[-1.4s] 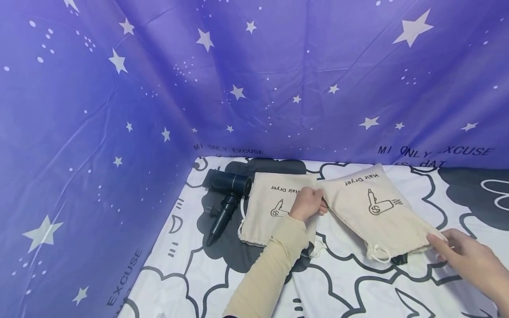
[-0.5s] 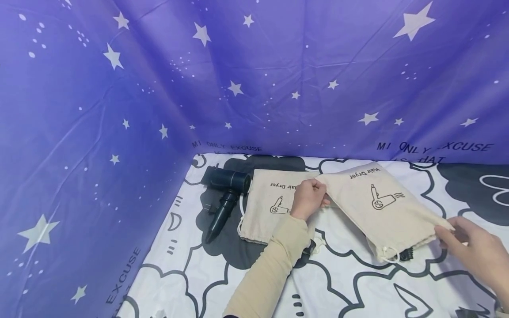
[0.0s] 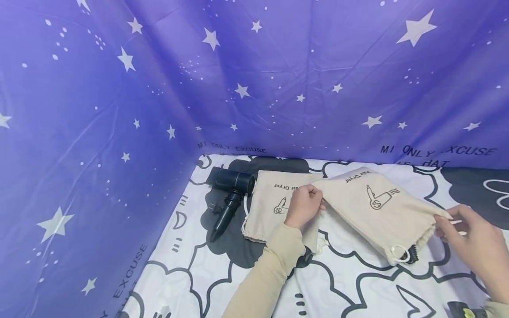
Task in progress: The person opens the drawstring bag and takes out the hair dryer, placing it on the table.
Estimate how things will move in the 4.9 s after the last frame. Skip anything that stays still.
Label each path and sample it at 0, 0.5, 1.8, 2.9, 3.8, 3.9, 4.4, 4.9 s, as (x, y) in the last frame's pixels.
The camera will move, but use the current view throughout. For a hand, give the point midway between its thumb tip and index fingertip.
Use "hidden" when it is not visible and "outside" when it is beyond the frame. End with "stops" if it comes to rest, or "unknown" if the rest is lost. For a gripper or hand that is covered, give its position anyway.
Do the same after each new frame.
beige drawstring hair dryer bag: (375, 208) (371, 206) (366, 214) stops
white hair dryer with black cord: hidden hidden hidden (424, 244) (432, 244) (429, 241) (434, 240) (440, 242)
left hand: (329, 195) (324, 202) (313, 203) (313, 200) (312, 201) (313, 199) stops
right hand: (450, 218) (443, 206) (411, 255) (434, 246) (447, 249) (442, 244) (448, 242) (456, 243)

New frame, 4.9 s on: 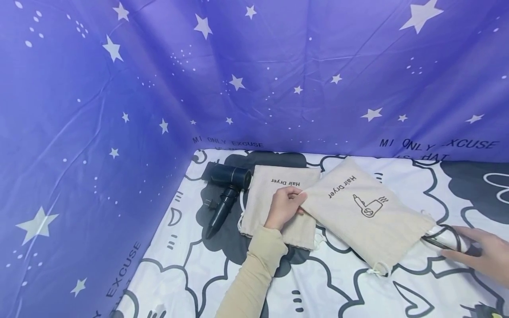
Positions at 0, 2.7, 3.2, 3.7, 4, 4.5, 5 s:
left hand: (313, 194) (310, 194) (311, 194) (313, 196) (323, 189) (338, 183) (337, 178)

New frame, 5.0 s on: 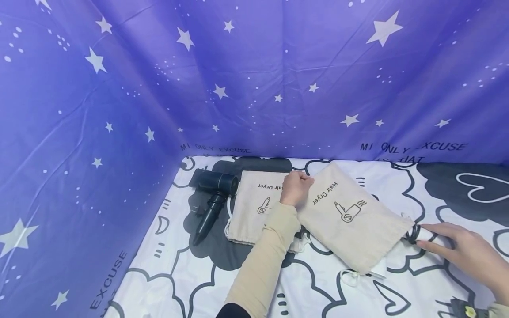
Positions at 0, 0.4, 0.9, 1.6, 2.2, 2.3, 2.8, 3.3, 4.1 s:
beige drawstring hair dryer bag: (350, 216) (348, 217) (345, 216) (346, 219) (350, 217) (349, 215) (342, 211) (342, 213) (337, 209)
white hair dryer with black cord: (415, 234) (415, 234) (407, 234) (401, 239) stops
left hand: (320, 181) (314, 180) (310, 181) (309, 186) (320, 181) (318, 179) (310, 179) (311, 176) (374, 246)
right hand: (429, 236) (434, 236) (445, 238) (448, 244) (428, 237) (429, 238) (445, 246) (444, 242) (444, 242)

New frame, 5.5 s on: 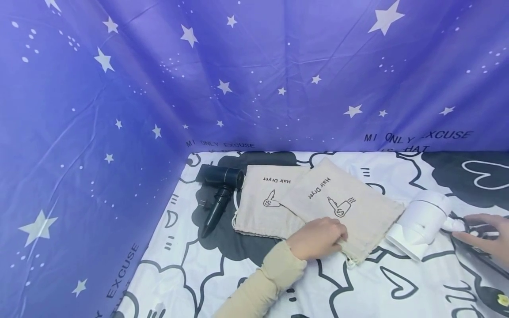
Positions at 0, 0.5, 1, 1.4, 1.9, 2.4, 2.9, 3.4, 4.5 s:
white hair dryer with black cord: (422, 223) (418, 226) (423, 222) (424, 218) (429, 205) (425, 190) (427, 180) stops
left hand: (349, 243) (303, 203) (292, 201) (290, 188) (343, 219) (355, 254) (350, 255) (338, 245) (310, 214)
right hand: (472, 226) (443, 207) (465, 227) (457, 224) (458, 218) (458, 208) (457, 198) (457, 199) (393, 213)

